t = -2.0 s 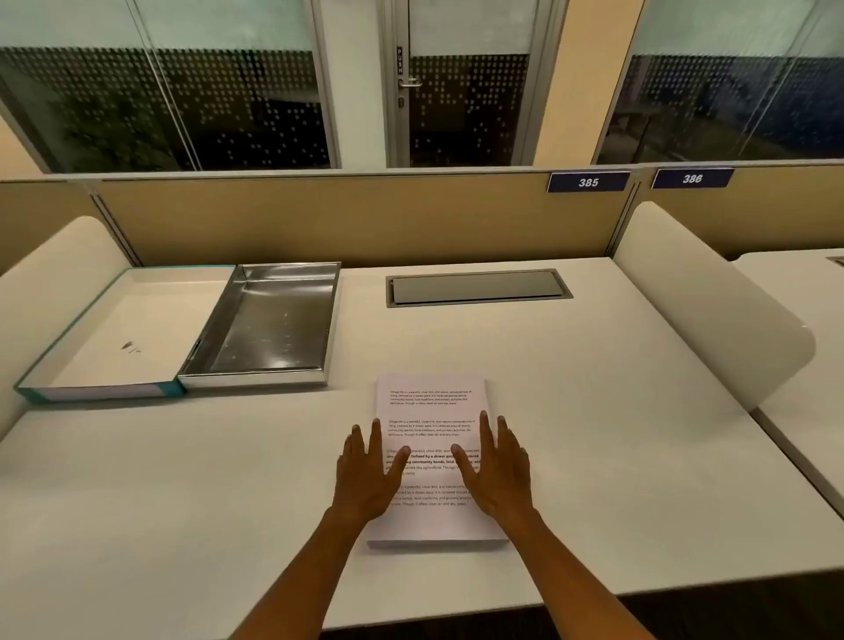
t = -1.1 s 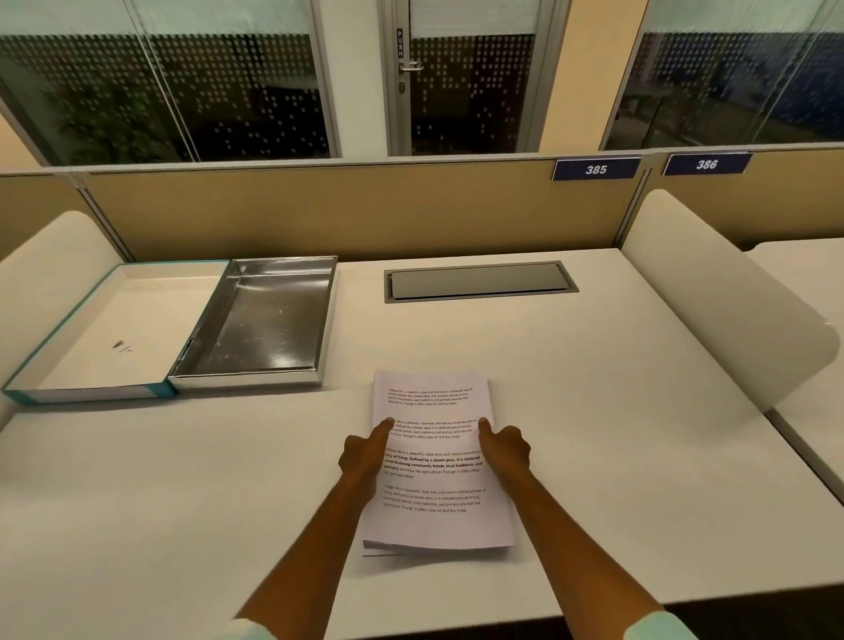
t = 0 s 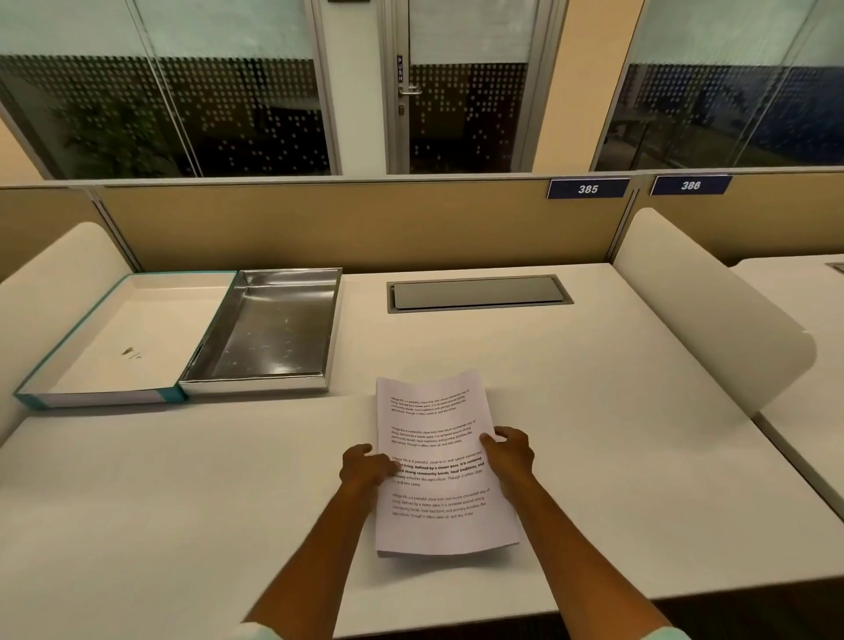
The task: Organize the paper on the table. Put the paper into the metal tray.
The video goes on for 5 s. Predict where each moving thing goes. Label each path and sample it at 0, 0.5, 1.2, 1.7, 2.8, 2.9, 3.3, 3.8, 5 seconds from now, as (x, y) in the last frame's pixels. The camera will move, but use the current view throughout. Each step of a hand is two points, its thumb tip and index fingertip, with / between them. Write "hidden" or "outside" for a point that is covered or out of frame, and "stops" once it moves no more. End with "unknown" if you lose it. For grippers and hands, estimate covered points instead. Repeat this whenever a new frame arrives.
stack of printed paper: (439, 459) (435, 407) (430, 420) (435, 418) (432, 401) (425, 397) (367, 356) (284, 329) (274, 324)
left hand: (402, 471)/(378, 453) (389, 431)/(379, 409) (370, 331)/(381, 353) (370, 329)/(381, 353) (371, 410)/(368, 395) (365, 405)/(362, 391) (308, 357)/(310, 348) (231, 319)/(235, 320) (235, 314)/(232, 314)
right hand: (485, 435)/(493, 432) (491, 402)/(494, 388) (521, 346)/(506, 346) (505, 334)/(500, 345) (494, 401)/(494, 379) (487, 393)/(488, 369) (420, 339)/(421, 325) (331, 312)/(331, 306) (305, 303)/(312, 305)

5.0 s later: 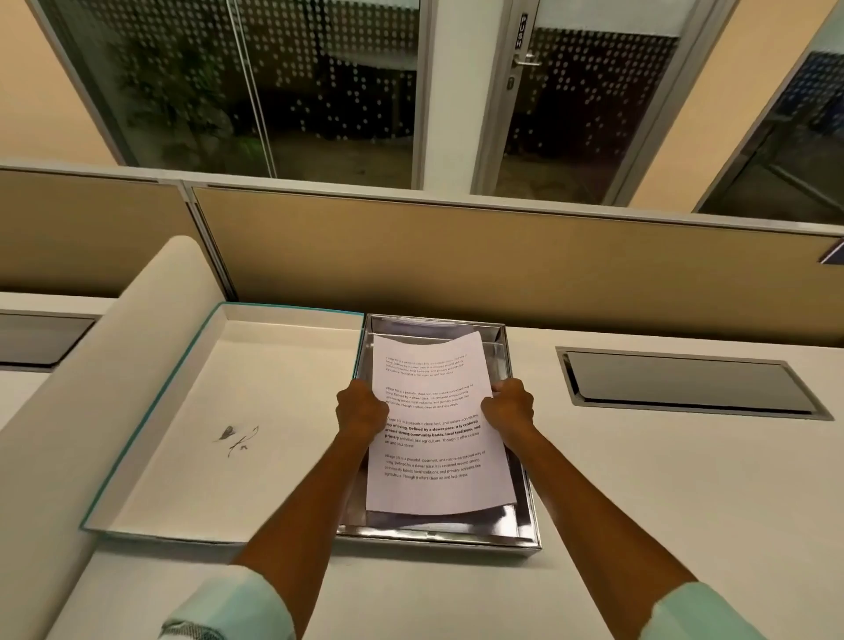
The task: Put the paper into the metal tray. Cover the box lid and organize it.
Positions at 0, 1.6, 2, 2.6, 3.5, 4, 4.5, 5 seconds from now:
teal and white box lid: (240, 416) (240, 416) (240, 416) (240, 416) (245, 418) (235, 414) (299, 362) (420, 398)

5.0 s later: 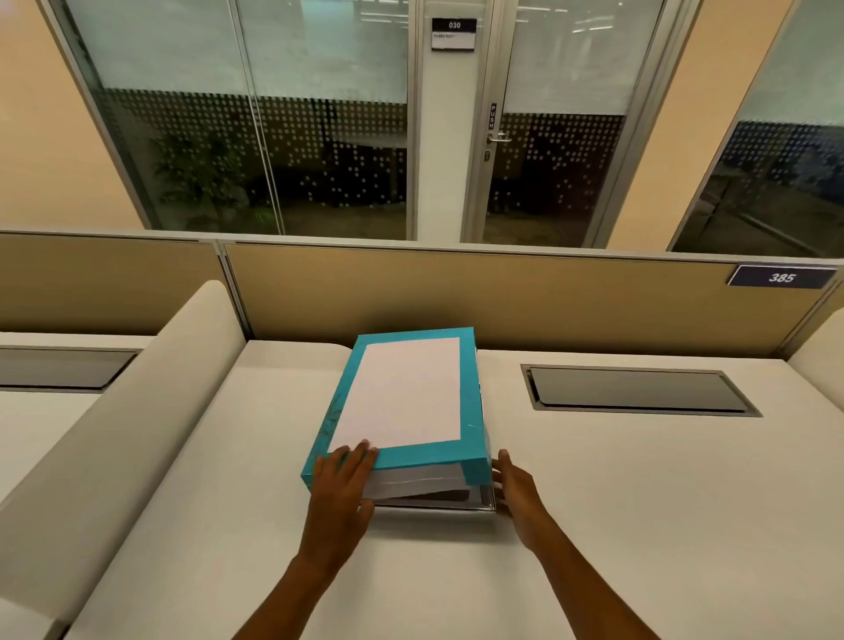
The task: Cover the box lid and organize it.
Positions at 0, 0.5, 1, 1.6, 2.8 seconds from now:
teal and white box lid: (401, 402) (414, 413) (412, 420) stops
left hand: (369, 509)/(373, 452) (377, 484)/(350, 446) (343, 473)/(330, 463) (391, 449)/(374, 419) (399, 413)/(376, 390)
right hand: (499, 452)/(483, 462) (480, 451)/(486, 461) (480, 463)/(495, 457) (439, 446)/(456, 414) (425, 417)/(448, 388)

